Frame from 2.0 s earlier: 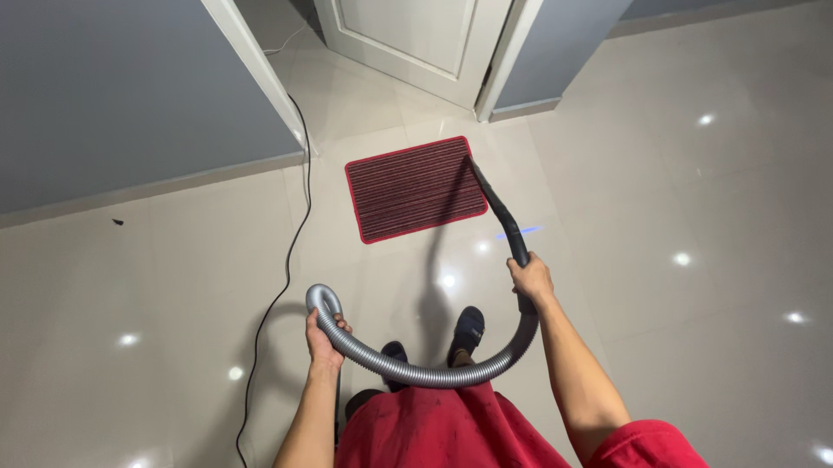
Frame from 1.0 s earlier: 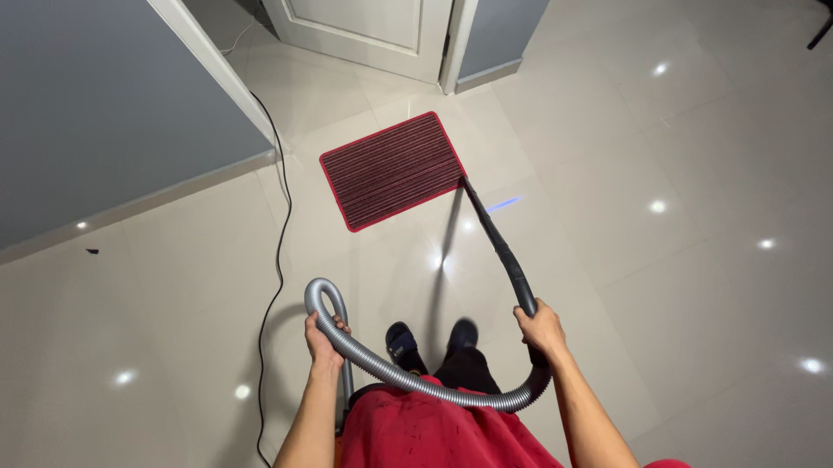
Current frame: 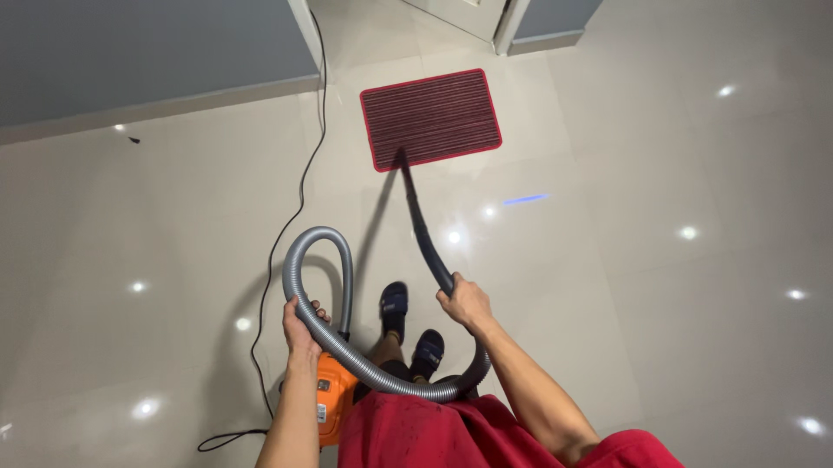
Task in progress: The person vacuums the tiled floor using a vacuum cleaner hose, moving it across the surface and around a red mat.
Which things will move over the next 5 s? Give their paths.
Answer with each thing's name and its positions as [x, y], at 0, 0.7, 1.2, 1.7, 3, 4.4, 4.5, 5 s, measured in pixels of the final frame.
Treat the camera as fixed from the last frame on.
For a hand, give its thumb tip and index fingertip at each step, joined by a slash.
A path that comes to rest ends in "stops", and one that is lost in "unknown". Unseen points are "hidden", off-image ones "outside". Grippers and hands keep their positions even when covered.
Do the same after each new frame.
grey vacuum hose with black nozzle: [410, 389] [422, 377] [412, 387] [410, 386] [404, 379] [408, 357] [412, 352] [441, 328]
left hand: [294, 297]/[304, 296] [297, 302]/[311, 305] [293, 296]/[307, 299] [296, 296]/[310, 301] [298, 309]/[310, 311] [324, 270]/[332, 269] [323, 268]/[329, 267] [346, 271]/[356, 272]
right hand: [441, 292]/[453, 283] [496, 271]/[506, 272] [453, 298]/[464, 293] [461, 279]/[469, 277] [432, 264]/[443, 263] [435, 251]/[447, 248] [450, 248]/[460, 244] [511, 230]/[518, 237]

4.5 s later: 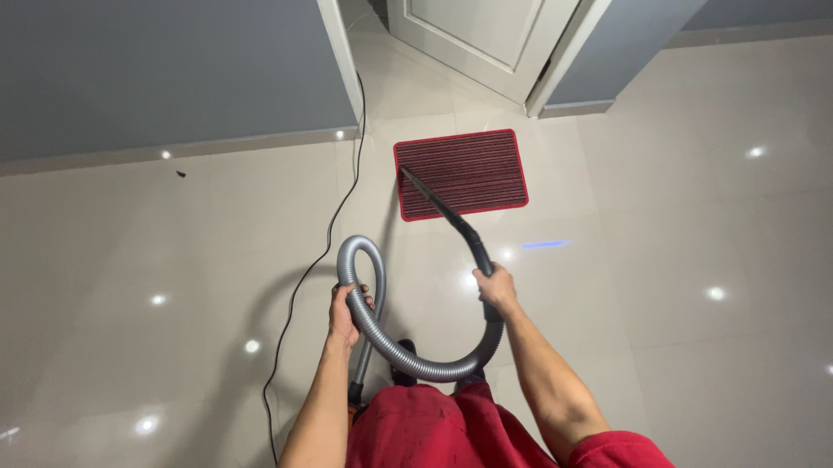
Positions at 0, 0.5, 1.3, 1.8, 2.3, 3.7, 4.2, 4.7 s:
grey vacuum hose with black nozzle: [433, 372] [463, 350] [425, 370] [458, 349] [431, 361] [436, 351] [459, 341] [461, 354]
left hand: [352, 283]/[356, 283] [374, 287]/[383, 289] [338, 286]/[351, 286] [373, 295]/[373, 293] [351, 297]/[354, 293] [351, 289]/[361, 291] [368, 286]/[374, 287] [371, 286]/[376, 287]
right hand: [474, 271]/[483, 268] [535, 257]/[540, 263] [463, 268]/[474, 266] [518, 246]/[527, 251] [457, 258]/[469, 256] [460, 243]/[469, 243] [509, 237]/[519, 240] [512, 259]/[522, 264]

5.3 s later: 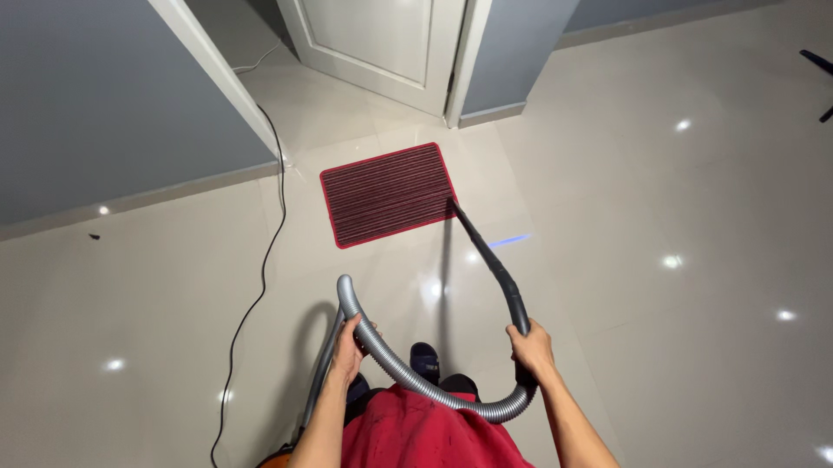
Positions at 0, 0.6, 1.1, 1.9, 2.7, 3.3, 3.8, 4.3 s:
grey vacuum hose with black nozzle: [453, 402] [441, 354] [453, 405] [430, 387] [383, 399] [391, 408] [406, 420] [429, 407]
left hand: [357, 314]/[367, 321] [345, 318]/[351, 314] [354, 326]/[362, 327] [337, 343]/[343, 337] [286, 372]/[300, 365] [284, 364]/[299, 358] [300, 346]/[324, 346] [322, 345]/[337, 345]
right hand: [509, 323]/[515, 328] [487, 247]/[495, 251] [497, 307]/[503, 311] [474, 272]/[484, 274] [385, 275]/[398, 271] [397, 287]/[410, 287] [421, 322]/[432, 323] [470, 301]/[478, 307]

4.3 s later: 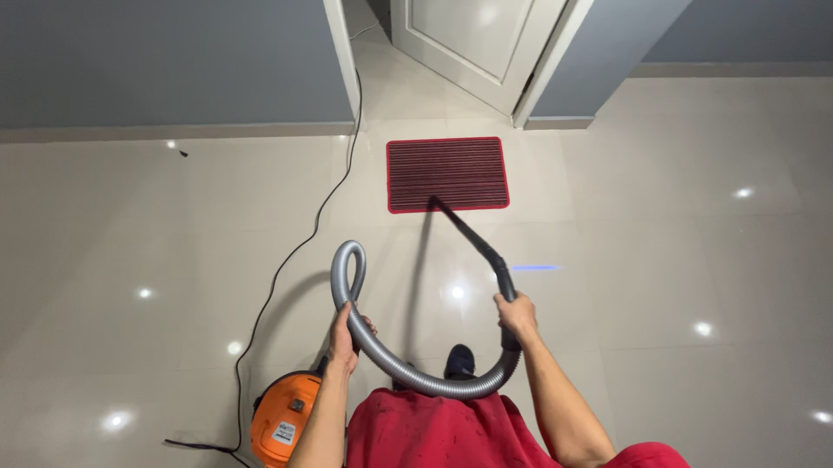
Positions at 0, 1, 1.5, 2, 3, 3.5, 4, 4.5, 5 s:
grey vacuum hose with black nozzle: [436, 386] [410, 390] [441, 377] [425, 382] [426, 373] stops
left hand: [347, 303]/[360, 307] [335, 298]/[344, 304] [354, 290]/[363, 296] [357, 289]/[363, 292] [350, 282]/[357, 287] stops
right hand: [496, 295]/[502, 302] [446, 300]/[457, 302] [509, 296]/[516, 303] [482, 293]/[492, 296] [491, 288]/[500, 295] [479, 290]/[486, 295] [484, 279]/[494, 284] [479, 278]/[487, 278] [474, 275]/[485, 277]

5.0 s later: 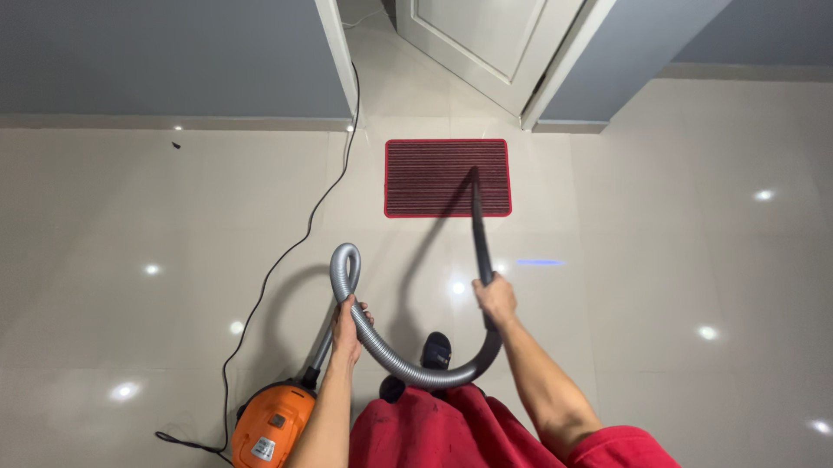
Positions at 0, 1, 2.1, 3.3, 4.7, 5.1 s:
grey vacuum hose with black nozzle: [427, 378] [437, 363] [420, 364] [420, 371] [458, 397] [452, 375]
left hand: [349, 296]/[356, 298] [341, 296]/[351, 299] [336, 298]/[353, 306] [335, 301]/[347, 302] [365, 309]/[379, 313] [357, 315]/[373, 320]
right hand: [475, 280]/[486, 281] [495, 266]/[505, 270] [463, 248]/[472, 250] [445, 261]/[458, 257] [522, 322]/[532, 326] [532, 263]/[538, 272]

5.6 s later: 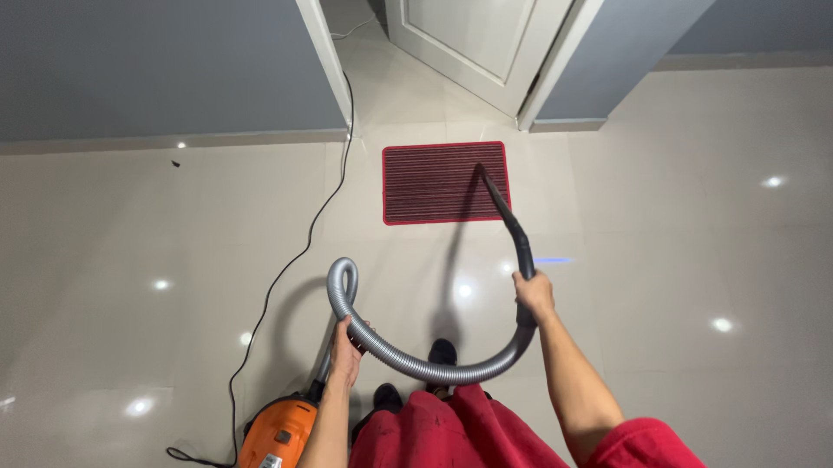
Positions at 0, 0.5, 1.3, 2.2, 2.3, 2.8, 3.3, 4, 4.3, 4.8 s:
grey vacuum hose with black nozzle: [440, 373] [442, 405] [437, 359] [436, 408] [433, 407] [427, 352] [430, 383] [420, 397] [412, 361] [415, 386]
left hand: [346, 317]/[358, 316] [351, 320]/[368, 325] [349, 316]/[359, 316] [349, 302]/[361, 305] [348, 302]/[360, 306] [357, 307]/[357, 298] [357, 310]/[362, 302] [339, 321]/[352, 315] [332, 315]/[343, 305] [328, 316]/[339, 308]
right hand: [515, 271]/[524, 277] [505, 314]/[514, 319] [513, 229]/[515, 245] [496, 303]/[497, 322] [497, 299]/[497, 315] [489, 230]/[488, 243] [487, 275]/[490, 277] [472, 290]/[479, 292] [463, 236]/[470, 241] [458, 275]/[463, 284]

